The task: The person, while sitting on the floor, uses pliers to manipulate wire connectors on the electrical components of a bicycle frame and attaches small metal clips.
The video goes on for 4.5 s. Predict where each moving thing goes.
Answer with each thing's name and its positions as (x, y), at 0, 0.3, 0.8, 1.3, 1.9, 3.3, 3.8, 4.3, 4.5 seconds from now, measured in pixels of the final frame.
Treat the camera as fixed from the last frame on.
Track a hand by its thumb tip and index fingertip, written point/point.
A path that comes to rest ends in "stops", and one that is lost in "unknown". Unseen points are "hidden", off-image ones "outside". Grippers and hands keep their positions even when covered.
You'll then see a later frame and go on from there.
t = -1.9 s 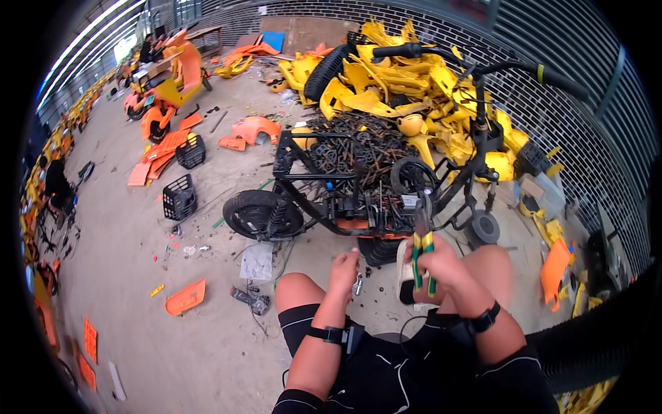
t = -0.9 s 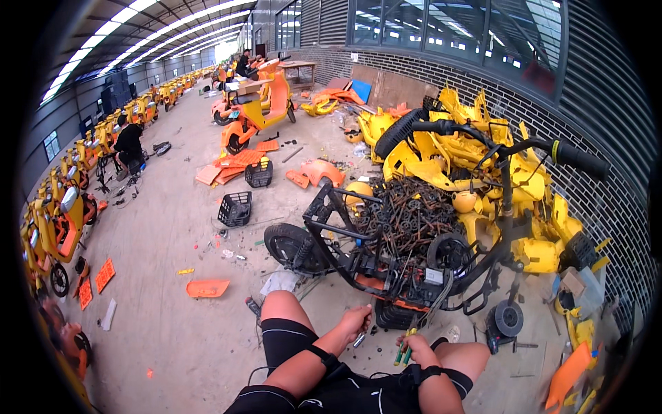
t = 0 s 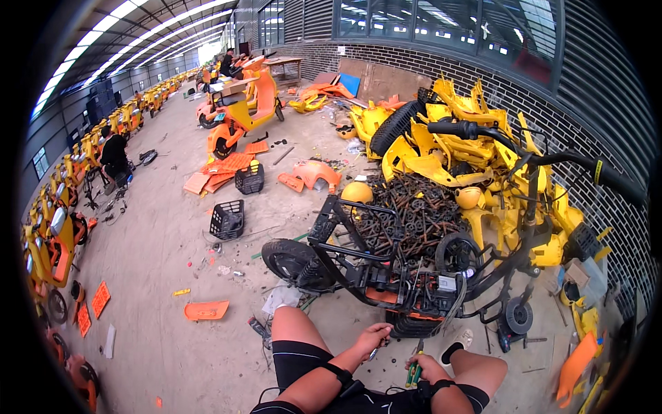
green and yellow pliers: (416, 364) (427, 337) (425, 344) (423, 349) (451, 327) (423, 359) (400, 350) (411, 346) (401, 357)
left hand: (389, 328)/(393, 327) (383, 327)/(386, 328) (361, 334)/(364, 334) (376, 336)/(376, 339) (377, 333)/(378, 336) (367, 330)/(367, 334) (372, 326)/(372, 331) (368, 331)/(368, 336) (365, 334)/(367, 337)
right hand: (413, 359)/(410, 359) (418, 333)/(415, 333) outside (428, 336)/(425, 341) (438, 324)/(442, 323) (413, 345)/(412, 348) (401, 349)/(394, 345) (410, 352)/(405, 344) (398, 364)/(393, 354)

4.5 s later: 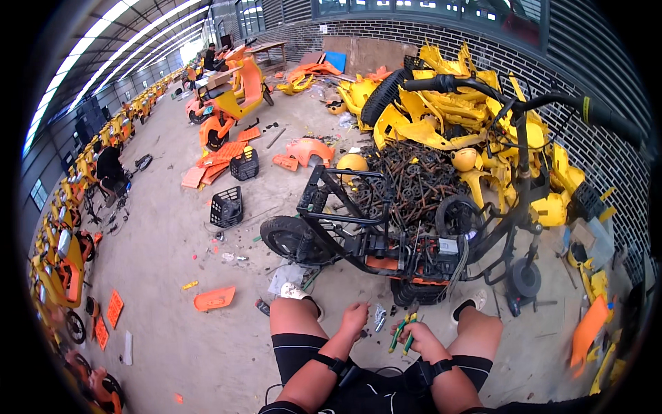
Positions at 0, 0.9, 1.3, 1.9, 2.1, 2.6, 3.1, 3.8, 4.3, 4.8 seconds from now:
green and yellow pliers: (407, 325) (382, 316) (385, 317) (385, 323) (389, 321) (391, 320) (397, 317) (417, 310) (404, 321) (386, 323)
thin metal wire: hidden (366, 305) (374, 307) (377, 312) (378, 313) (382, 312) (384, 312) hidden hidden (380, 302)
left hand: (367, 303)/(370, 306) (363, 301)/(368, 302) (375, 307)/(376, 308) (380, 314)/(378, 314) (381, 316)/(380, 318) (383, 316)/(380, 320) (386, 314)/(386, 320) (366, 295)/(379, 298) (374, 313)/(380, 293) (373, 301)/(379, 295)
right hand: (404, 332)/(398, 322) (387, 329)/(386, 319) (390, 330)/(386, 319) (388, 334)/(387, 326) (389, 331)/(389, 325) (391, 329)/(391, 323) (399, 326)/(395, 320) (414, 321)/(411, 312) (403, 335)/(394, 323) (385, 338)/(375, 325)

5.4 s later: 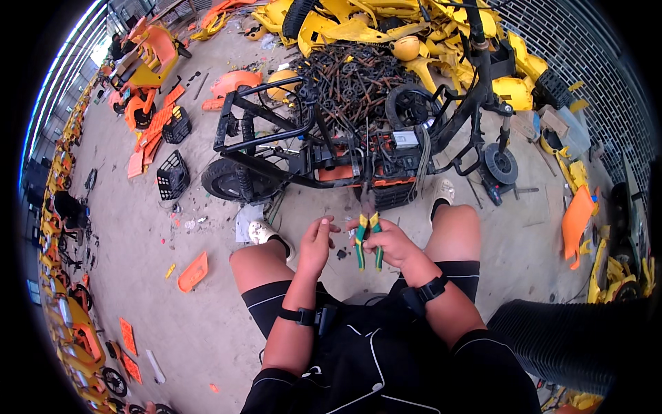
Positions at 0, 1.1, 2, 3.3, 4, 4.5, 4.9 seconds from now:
green and yellow pliers: (368, 225) (361, 229) (359, 228) (365, 239) (360, 238) stops
left hand: (326, 221)/(333, 218) (337, 221)/(346, 230) (342, 221)/(348, 226) (325, 223)/(335, 222) (340, 229)/(342, 232) stops
right hand: (369, 244)/(351, 226) (371, 239)/(367, 225) (363, 239)/(360, 232) (373, 258)/(364, 246) (367, 259)/(357, 244) (362, 248)/(359, 243) (359, 247)/(356, 244)

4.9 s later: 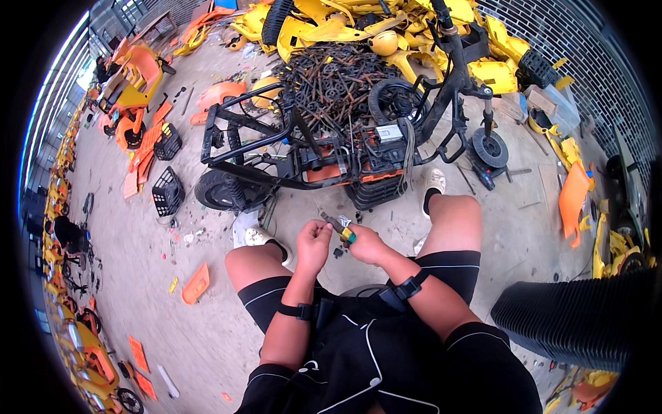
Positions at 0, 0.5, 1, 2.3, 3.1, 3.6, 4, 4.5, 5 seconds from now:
green and yellow pliers: (345, 234) (367, 220) (369, 229) (355, 236) (353, 235) (352, 234) (360, 229) (373, 223) (398, 222)
thin metal wire: (324, 216) (335, 210) (315, 210) (323, 216) (334, 224) (336, 225) (339, 211) (338, 221) (317, 228)
left hand: (331, 225)/(330, 230) (330, 227)/(331, 232) (314, 222)/(320, 222) (322, 220)/(324, 219) (334, 226)/(335, 225) (335, 225)/(340, 229) (338, 223)/(343, 229) (337, 231)/(342, 236) (313, 231)/(320, 235)
right hand: (349, 243)/(347, 240) (365, 228)/(363, 223) (375, 240)/(372, 234) (356, 251)/(349, 243) (354, 252)/(349, 244) (353, 246)/(352, 243) (359, 242)/(355, 236) (373, 235)/(369, 225) (395, 231)/(391, 223)

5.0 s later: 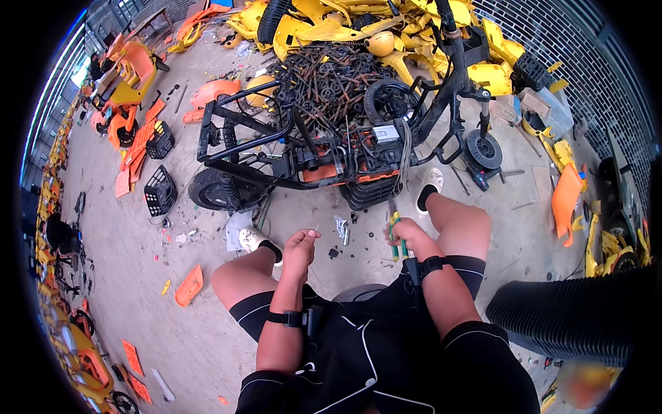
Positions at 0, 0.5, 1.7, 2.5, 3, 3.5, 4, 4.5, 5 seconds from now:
green and yellow pliers: (395, 223) (383, 231) (382, 150) stops
thin metal wire: (316, 229) (314, 222) (325, 202) (337, 218) (335, 218) (339, 226) (343, 237) (346, 240) (337, 232)
left hand: (311, 231)/(318, 236) (314, 227)/(321, 230) (322, 209)/(329, 213) (333, 224)/(344, 228) (338, 232)/(342, 232) (333, 232)/(334, 231) (339, 239)/(337, 237) (346, 244)/(343, 241) (339, 235)/(335, 234)
right hand: (392, 231)/(388, 223) (380, 239)/(376, 236) (333, 212)/(325, 208) (371, 203)/(366, 206) (363, 233)/(371, 231) (352, 229)/(353, 225) (352, 242)/(353, 243) (362, 242)/(362, 239) (356, 246)/(356, 243)

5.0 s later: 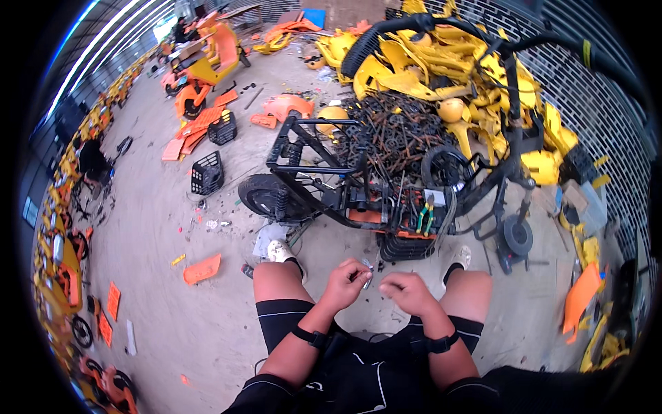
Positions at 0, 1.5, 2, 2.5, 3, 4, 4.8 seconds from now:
left hand: (371, 274)/(368, 273) (368, 273)/(367, 271) (368, 275)/(367, 272) (365, 270)/(363, 269) (363, 272)/(362, 270) (369, 263)/(370, 266) (363, 256)/(366, 259)
right hand: (383, 288)/(383, 286) (396, 266)/(394, 269) (384, 284)/(385, 287) (377, 303)/(378, 304) (378, 290)/(377, 295) (379, 300)/(379, 300) (400, 279)/(396, 285)

